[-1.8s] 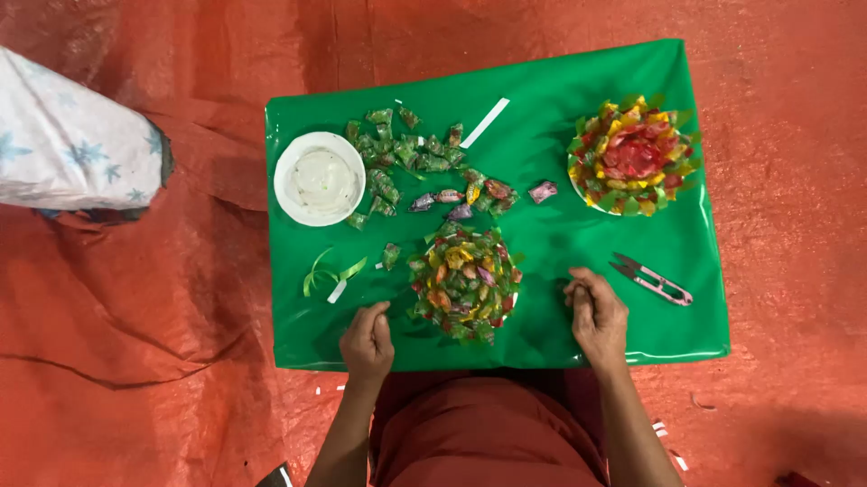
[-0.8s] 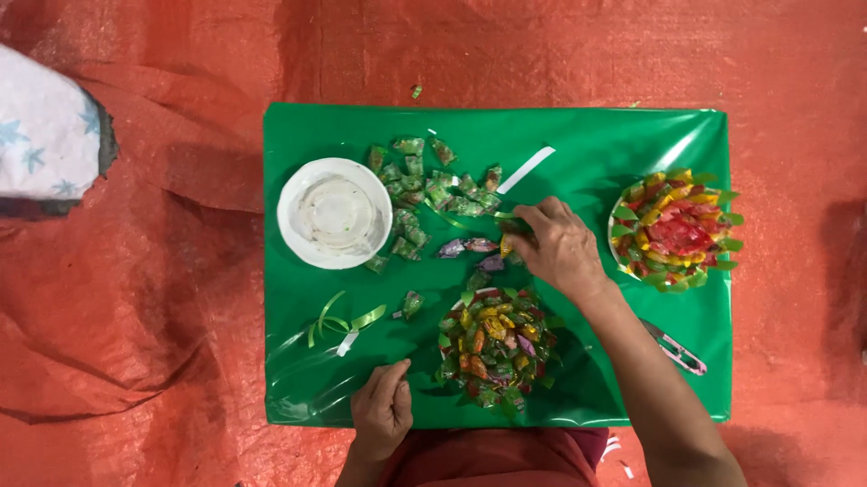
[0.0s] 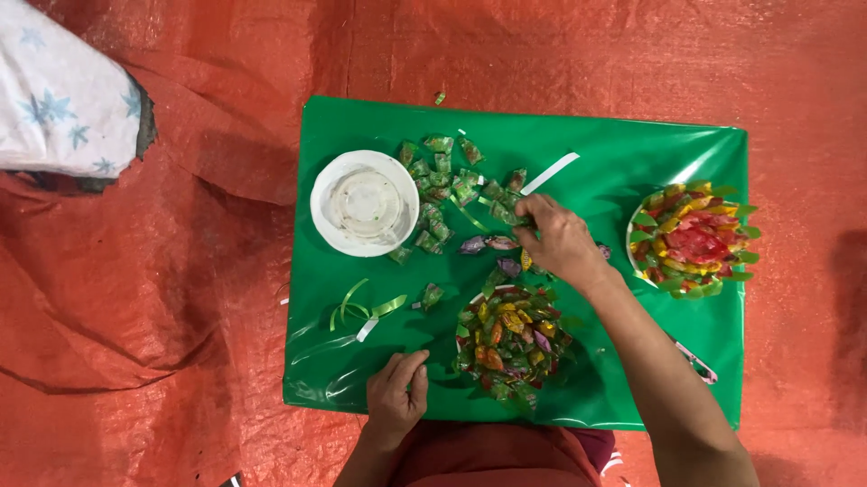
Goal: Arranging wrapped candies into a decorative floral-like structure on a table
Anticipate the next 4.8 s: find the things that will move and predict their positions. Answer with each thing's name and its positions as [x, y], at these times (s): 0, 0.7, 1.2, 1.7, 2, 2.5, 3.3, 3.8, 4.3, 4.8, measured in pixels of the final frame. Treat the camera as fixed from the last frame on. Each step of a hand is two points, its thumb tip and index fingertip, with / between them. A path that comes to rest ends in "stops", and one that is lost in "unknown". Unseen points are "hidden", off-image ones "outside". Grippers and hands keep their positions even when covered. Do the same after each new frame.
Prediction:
green wrapped candy: [508, 212] [518, 312] [536, 349] [557, 311] [524, 303] hidden hidden hidden hidden hidden
left hand: [423, 368]/[426, 353] [503, 353]/[493, 307] [527, 356]/[530, 321] [497, 296]/[500, 276] [493, 307]/[494, 273] [486, 311]/[492, 273] [482, 312]/[490, 277] stops
right hand: [520, 231]/[522, 220] [532, 324]/[524, 309] [556, 363]/[541, 353] [571, 316]/[569, 304] [539, 308]/[535, 298] [503, 302]/[509, 304] [499, 308]/[498, 311] [501, 305]/[505, 311] [496, 304]/[501, 311] [496, 308]/[498, 313]

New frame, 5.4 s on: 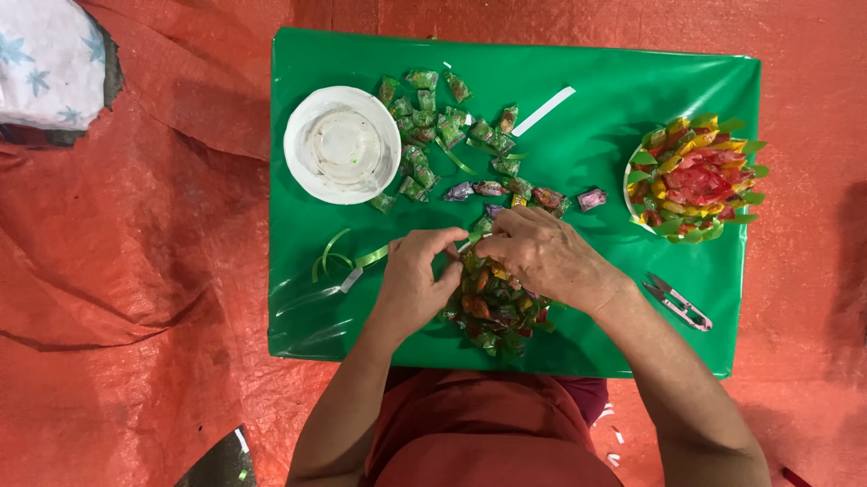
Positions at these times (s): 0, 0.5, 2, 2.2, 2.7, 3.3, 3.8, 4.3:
green wrapped candy: hidden hidden [507, 284] [499, 285] [498, 288] [505, 295] [515, 320] [551, 305]
left hand: [456, 266]/[467, 231] [413, 285]/[419, 268] [505, 289]/[497, 295] [491, 292]/[485, 299] [493, 296]/[485, 304] [504, 307]/[493, 309] [522, 331]/[514, 334] [479, 297]/[485, 289]
right hand: [493, 248]/[483, 254] [602, 297]/[589, 288] [614, 326]/[598, 315] [612, 329]/[597, 318] [605, 327]/[589, 318] [580, 329]/[558, 320] [510, 338]/[515, 322] [565, 311]/[569, 312]

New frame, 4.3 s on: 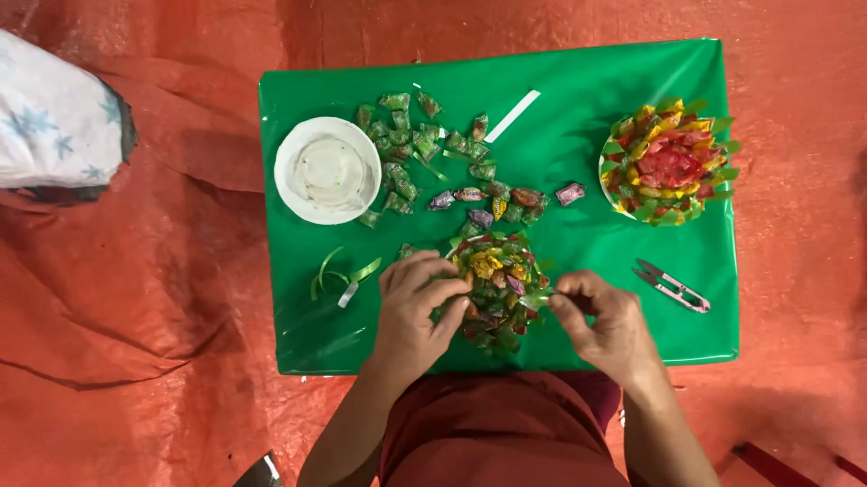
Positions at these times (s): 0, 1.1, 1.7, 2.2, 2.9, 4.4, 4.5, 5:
green wrapped candy: [538, 298] [499, 275] hidden hidden hidden hidden hidden hidden
left hand: [464, 296]/[469, 287] [489, 269]/[484, 264] [487, 265]/[485, 262] [486, 263]/[487, 262] [480, 264]/[485, 255] [485, 281]/[486, 259] [474, 278]/[472, 264] [474, 264]/[473, 265]
right hand: [552, 302]/[555, 302] [507, 279]/[513, 278] [506, 276]/[516, 279] [501, 271]/[513, 283] [525, 268]/[517, 259] [495, 279]/[496, 264] [494, 280]/[503, 270] [491, 275]/[497, 279]

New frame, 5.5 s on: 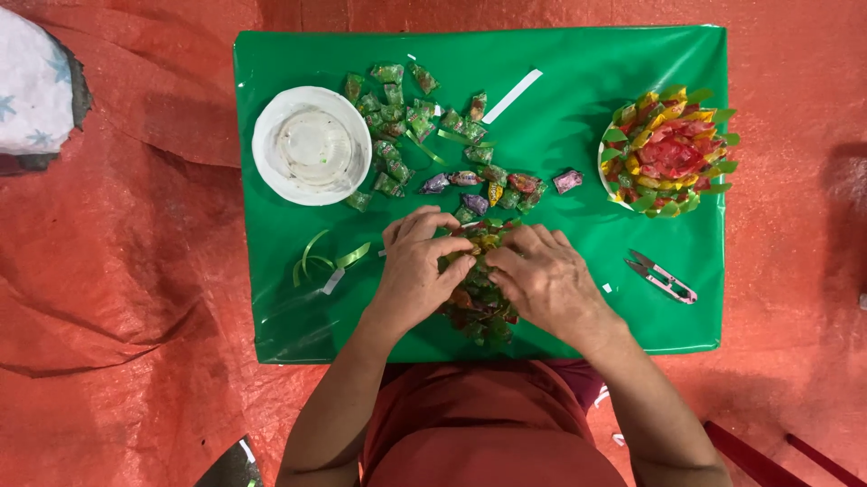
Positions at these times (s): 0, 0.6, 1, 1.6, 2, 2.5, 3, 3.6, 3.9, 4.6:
green wrapped candy: [454, 123] [454, 123] [470, 124] [480, 366] [549, 334] [519, 314] [573, 332] [582, 290] [595, 273] [492, 290]
left hand: [472, 255]/[470, 249] [412, 285]/[414, 273] [405, 283]/[406, 271] [482, 381]/[486, 332] [457, 329]/[463, 298] [455, 307]/[460, 288] [409, 236]/[415, 216] [406, 259]/[411, 241] [419, 287]/[413, 260] [468, 290]/[473, 289]
right hand: [490, 266]/[496, 269] [472, 126]/[468, 106] [476, 138]/[470, 119] [486, 384]/[474, 360] [567, 350]/[564, 328] [524, 317]/[527, 311] [593, 335]/[585, 335] [601, 295]/[592, 293] [618, 278]/[613, 282] [499, 295]/[506, 295]

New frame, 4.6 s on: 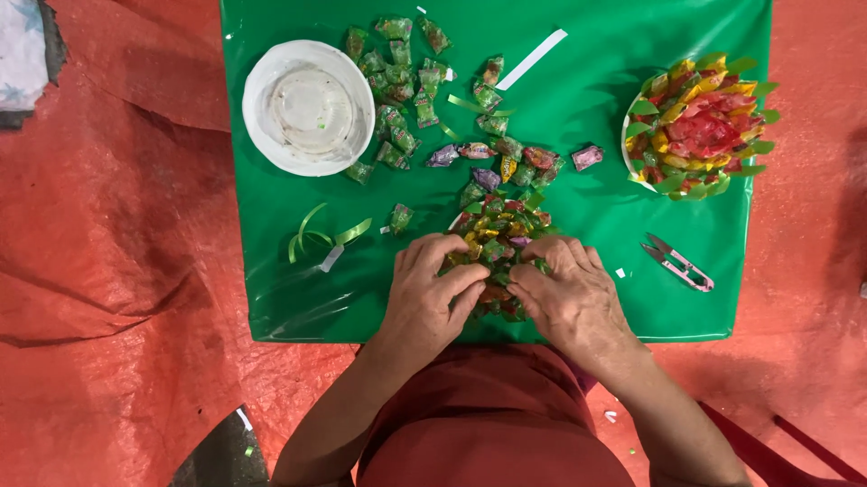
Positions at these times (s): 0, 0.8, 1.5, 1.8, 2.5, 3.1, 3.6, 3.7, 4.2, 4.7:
green wrapped candy: [400, 218] [400, 218] [400, 218] [400, 218] [400, 218] [400, 217] [403, 247] [455, 280] [527, 314] [562, 300]
left hand: [479, 276]/[484, 274] [480, 290]/[475, 282] [490, 279]/[476, 282] [483, 298]/[469, 287] [406, 280]/[406, 248] [399, 238]/[400, 218] [410, 246]/[400, 244] [452, 286]/[443, 278] [511, 320]/[494, 315] [482, 273]/[489, 262]
right hand: [512, 282]/[519, 281] [504, 287]/[512, 285] [510, 289]/[511, 281] [510, 288]/[511, 283] [601, 288]/[600, 253] [629, 252]/[637, 218] [617, 316]/[606, 306] [581, 344]/[570, 324] [556, 333]/[552, 310] [587, 297]/[577, 290]

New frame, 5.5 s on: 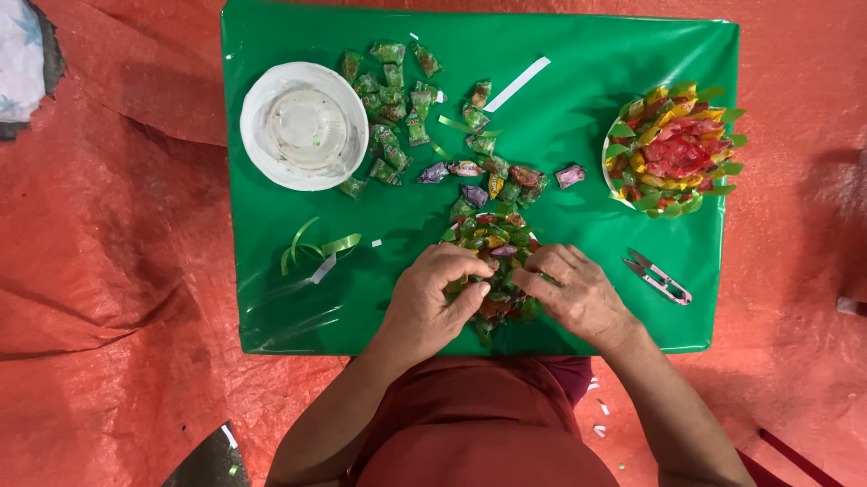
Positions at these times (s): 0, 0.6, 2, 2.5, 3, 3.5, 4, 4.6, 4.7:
green wrapped candy: hidden hidden [393, 160] [393, 160] [389, 162] [385, 164] [517, 261] [513, 267] [514, 268]
left hand: [486, 285]/[491, 269] [451, 272]/[457, 257] [410, 257]/[414, 227] [406, 281]/[407, 252] [393, 173]/[405, 155] [383, 183]/[394, 176] [496, 266]/[515, 264] [495, 268]/[502, 268] [496, 267]/[501, 270]
right hand: [528, 278]/[514, 276] [553, 285]/[537, 274] [597, 302]/[590, 267] [594, 263]/[586, 228] [619, 280]/[610, 251] [612, 285]/[610, 246] stops

